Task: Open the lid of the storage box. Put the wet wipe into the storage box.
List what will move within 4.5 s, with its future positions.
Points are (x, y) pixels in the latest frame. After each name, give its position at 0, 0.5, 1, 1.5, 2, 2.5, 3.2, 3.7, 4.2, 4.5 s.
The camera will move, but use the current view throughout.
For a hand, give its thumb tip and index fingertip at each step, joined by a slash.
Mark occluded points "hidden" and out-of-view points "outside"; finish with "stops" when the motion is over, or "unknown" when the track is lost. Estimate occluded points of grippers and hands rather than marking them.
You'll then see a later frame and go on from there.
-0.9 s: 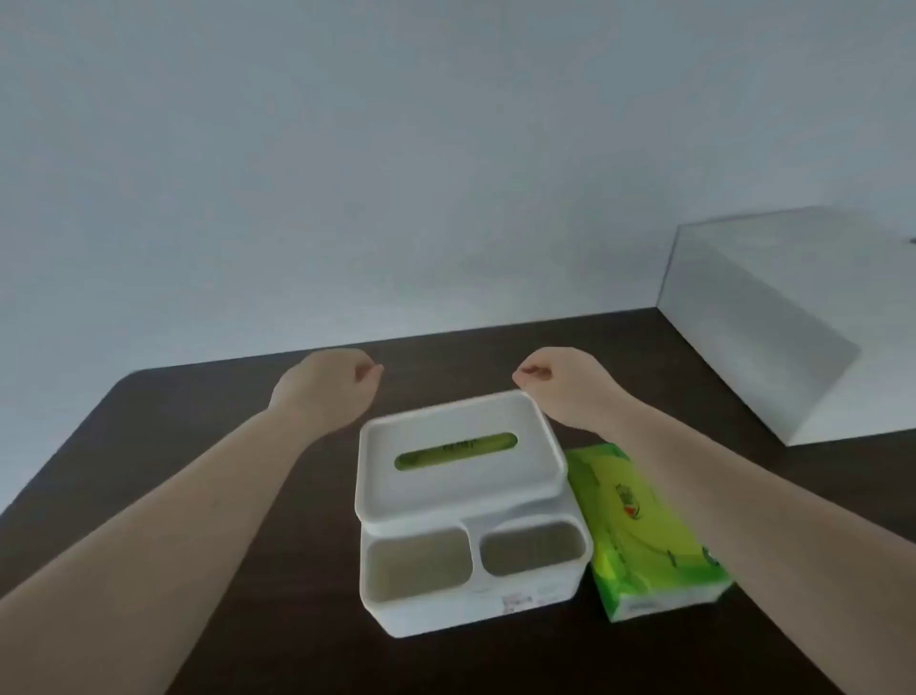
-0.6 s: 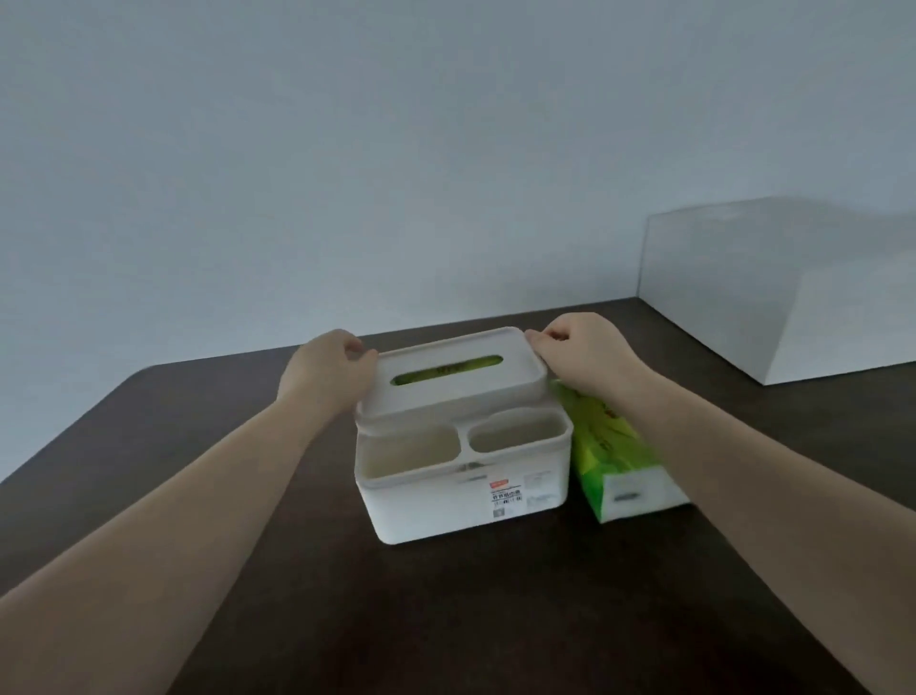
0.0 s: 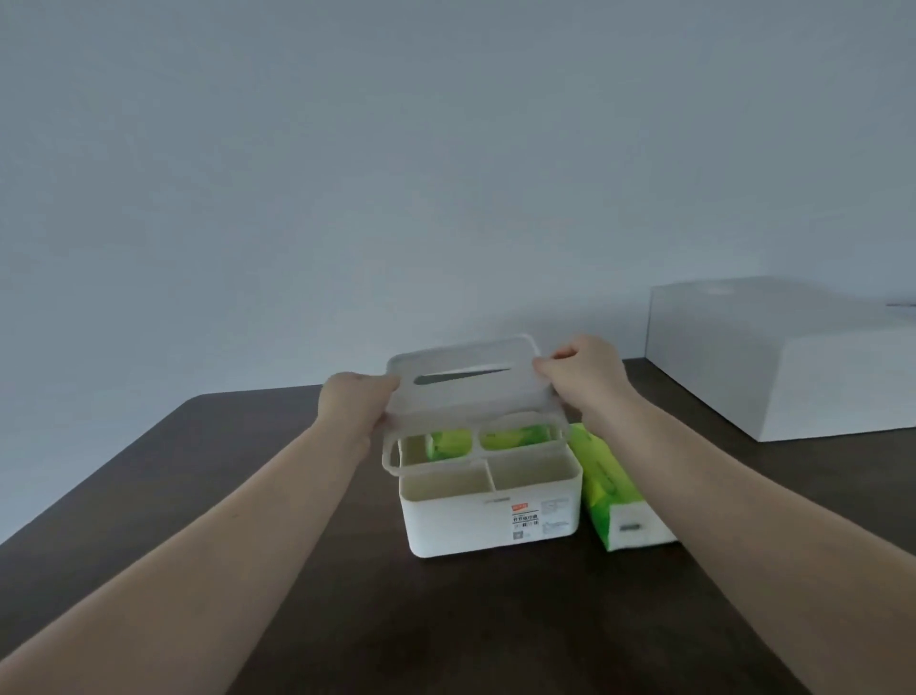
white slotted box lid: (469, 398) (324, 407) (266, 486) (312, 474) stops
flat green wipe pack: (484, 438) (484, 438) (484, 438) (473, 424) (497, 322) (440, 385) stops
thick green wipe pack: (618, 494) (618, 494) (618, 494) (618, 494) (618, 494) (618, 494) (633, 398) (463, 409) (483, 423) (474, 426)
left hand: (394, 384)/(388, 392) (252, 412)/(251, 405) (204, 512)/(208, 494) (260, 504)/(267, 507) (355, 439)/(360, 457) (387, 430)/(380, 459) (385, 413)/(397, 417) (414, 392)/(428, 405) (427, 419)/(437, 428) (336, 431)/(343, 426)
right hand: (538, 364)/(543, 373) (453, 360)/(458, 369) (351, 396)/(357, 415) (468, 448)/(477, 426) (538, 331)/(542, 354) (579, 408)/(596, 383) (616, 405)/(631, 320) (484, 428)/(436, 362) (489, 439)/(459, 394) (480, 395)/(476, 387)

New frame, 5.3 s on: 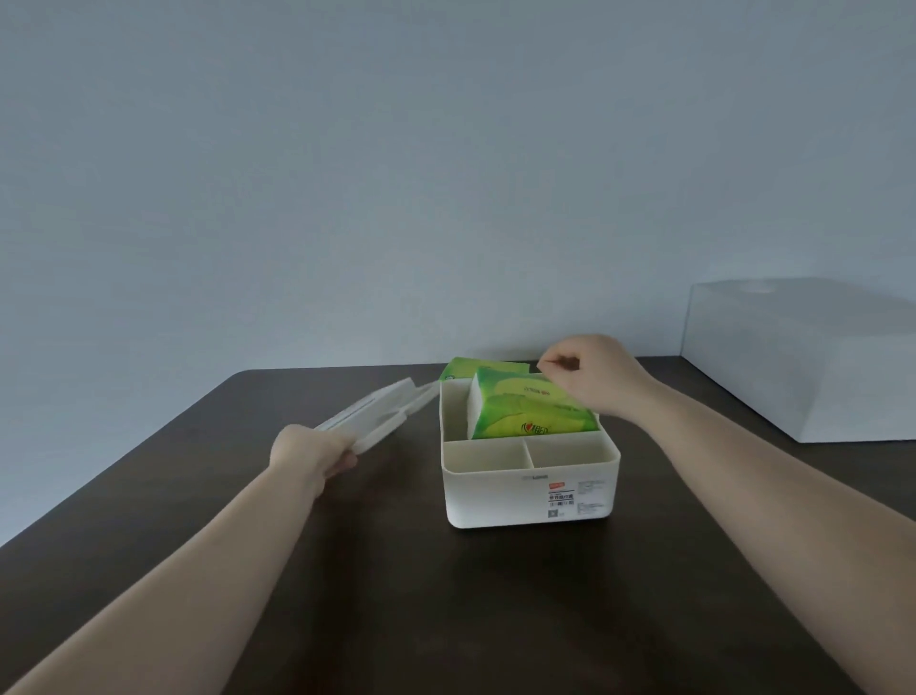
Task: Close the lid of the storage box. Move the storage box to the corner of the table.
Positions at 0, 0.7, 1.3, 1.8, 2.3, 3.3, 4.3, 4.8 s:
white slotted box lid: (375, 416) (519, 369) (529, 414) (525, 414) (521, 411) (527, 419) (624, 383) (679, 329)
white compartment storage box: (527, 460) (527, 460) (527, 460) (527, 460) (527, 460) (527, 460) (599, 434) (660, 374)
thick green wipe pack: (530, 407) (530, 407) (530, 407) (530, 407) (530, 407) (530, 407) (647, 368) (692, 313)
left hand: (350, 444)/(338, 450) (443, 404)/(453, 382) (446, 380)/(434, 431) (438, 410)/(437, 425) (438, 409)/(457, 398) (439, 405)/(440, 391) (560, 437)/(519, 434) (618, 369)/(605, 383)
right hand: (546, 364)/(546, 376) (577, 350)/(579, 372) (567, 386)/(591, 409) (583, 398)/(587, 415) (584, 391)/(583, 410) (579, 383)/(584, 402) (689, 431)/(677, 440) (725, 355)/(719, 374)

